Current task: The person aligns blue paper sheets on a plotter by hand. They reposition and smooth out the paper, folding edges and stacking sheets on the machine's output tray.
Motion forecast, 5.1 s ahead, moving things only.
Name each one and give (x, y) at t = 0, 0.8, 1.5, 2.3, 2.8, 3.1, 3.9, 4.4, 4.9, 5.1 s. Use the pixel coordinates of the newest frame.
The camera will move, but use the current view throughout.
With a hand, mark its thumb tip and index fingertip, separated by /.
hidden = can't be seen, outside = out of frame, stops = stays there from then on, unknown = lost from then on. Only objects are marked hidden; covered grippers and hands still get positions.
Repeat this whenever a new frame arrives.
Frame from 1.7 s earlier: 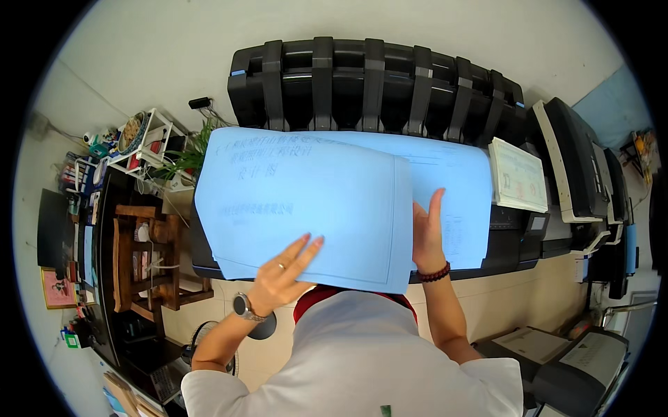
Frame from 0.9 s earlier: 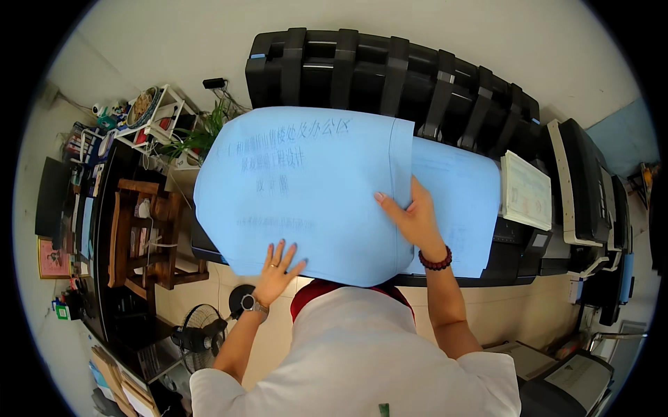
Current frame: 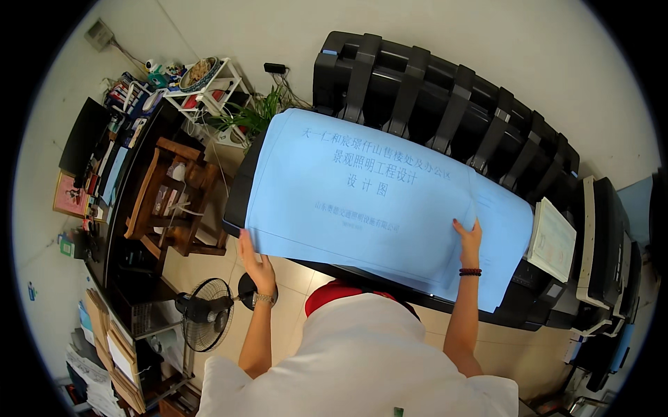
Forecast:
left hand: (262, 249)/(249, 230) (254, 222)/(248, 213) (254, 209)/(248, 198) (262, 183)/(258, 184) (262, 181)/(260, 187) (257, 188)/(261, 191) (299, 167)/(280, 143) (358, 151)/(355, 131) stops
right hand: (456, 219)/(464, 209) (462, 229)/(480, 212) (463, 224)/(479, 209) (446, 248)/(465, 229) (451, 237)/(471, 219) (448, 255)/(460, 243) (448, 241)/(460, 230) (420, 172)/(435, 158) stops

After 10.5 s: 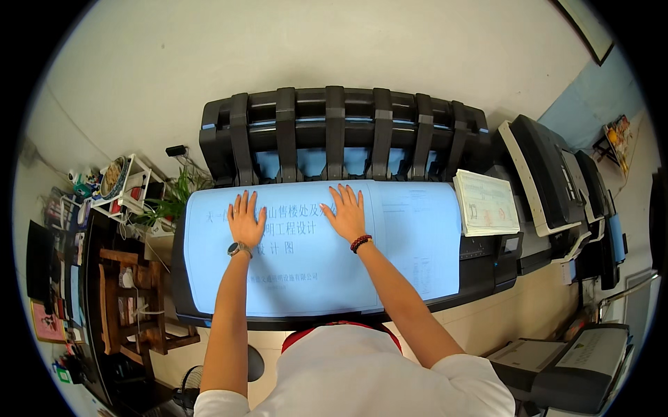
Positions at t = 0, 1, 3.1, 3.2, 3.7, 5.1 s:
long blue drawing sheet: (344, 162) (344, 162) (332, 121) (328, 120) (322, 104) (326, 177)
left hand: (263, 209)/(254, 194) (263, 211)/(254, 193) (304, 224)/(299, 200) (303, 225)/(298, 201) (304, 225)/(298, 200) (232, 249)/(245, 224)
right hand: (322, 208)/(333, 189) (323, 206)/(335, 180) (357, 101)/(358, 91) (355, 102)/(359, 92) (363, 71)/(369, 69) (323, 49)/(321, 46)

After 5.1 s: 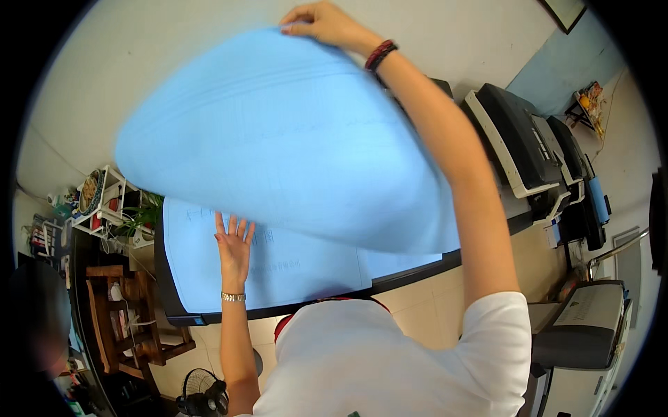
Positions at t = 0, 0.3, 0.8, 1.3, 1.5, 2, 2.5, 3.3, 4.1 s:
blue sheets with Chinese title page: (266, 266) (266, 266) (266, 266) (266, 266) (266, 266) (266, 266) (277, 287) (275, 283) (272, 284)
long blue drawing sheet: (297, 151) (291, 200) (293, 218) (279, 213) (276, 212) stops
left hand: (212, 233)/(223, 209) (229, 239)/(222, 234) (197, 248)/(186, 247) (195, 248)/(185, 247) (196, 252)/(184, 250) (309, 286)/(311, 255) (327, 281)/(331, 267) (340, 278)/(341, 258) (335, 270)/(331, 264)
right hand: (286, 28)/(284, 27) (292, 92)/(296, 78) (419, 201)/(421, 195) (402, 239)/(399, 236) (369, 246)/(367, 242) (365, 269)/(373, 259) (371, 255)/(367, 261) (368, 260)/(366, 261) (375, 248)/(372, 251)

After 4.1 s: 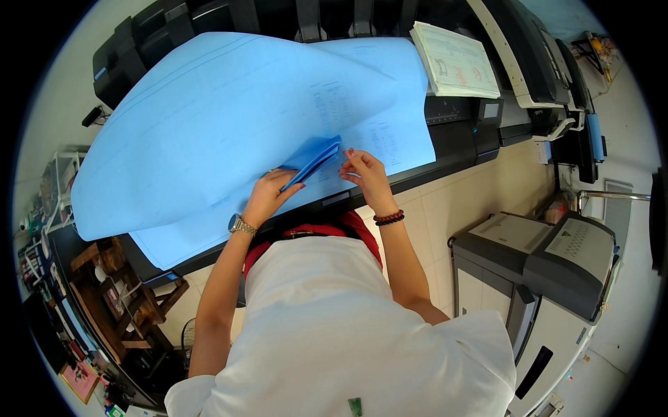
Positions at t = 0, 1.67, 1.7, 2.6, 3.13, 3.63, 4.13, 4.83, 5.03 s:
blue sheets with Chinese title page: (242, 206) (240, 210) (241, 210) (245, 206) (244, 201) (232, 153) (175, 179) (92, 272) (56, 222)
long blue drawing sheet: (221, 123) (221, 123) (221, 123) (221, 123) (225, 117) (226, 40) (217, 60) (209, 80) (212, 87)
left hand: (302, 187)/(297, 180) (301, 185)/(297, 179) (301, 186)/(297, 178) (292, 195)/(317, 180) (264, 212)/(282, 189) (222, 201)/(218, 197) (144, 185)/(153, 195) (35, 245)/(32, 233) unknown
right hand: (350, 155)/(347, 158) (353, 173)/(357, 160) (353, 174)/(357, 160) (348, 146)/(343, 140) (341, 99)/(339, 92) outside unknown

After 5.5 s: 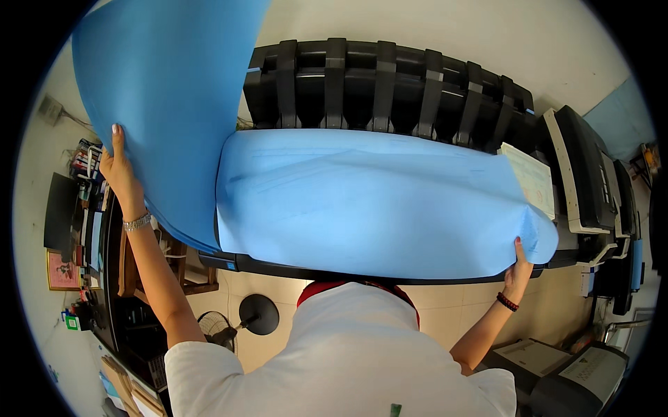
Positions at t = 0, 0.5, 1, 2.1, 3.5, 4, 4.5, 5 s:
blue sheets with Chinese title page: (167, 109) (166, 118) (173, 116) (174, 116) (312, 182) (335, 184) (345, 191) (348, 194)
long blue drawing sheet: (381, 208) (390, 209) (373, 195) (455, 230) (413, 209) (428, 215) (459, 209) (466, 211)
left hand: (117, 127)/(125, 128) (119, 133)/(123, 127) (123, 129)/(130, 126) (125, 130)/(130, 127) (310, 226)/(321, 211) (319, 236)/(327, 228) (338, 256)/(351, 238) (350, 262)/(361, 244)
right hand: (520, 239)/(526, 232) (533, 245)/(537, 239) (489, 249)/(494, 243) (551, 299)/(553, 297) (452, 254)/(454, 249) (444, 257)/(441, 258) stops

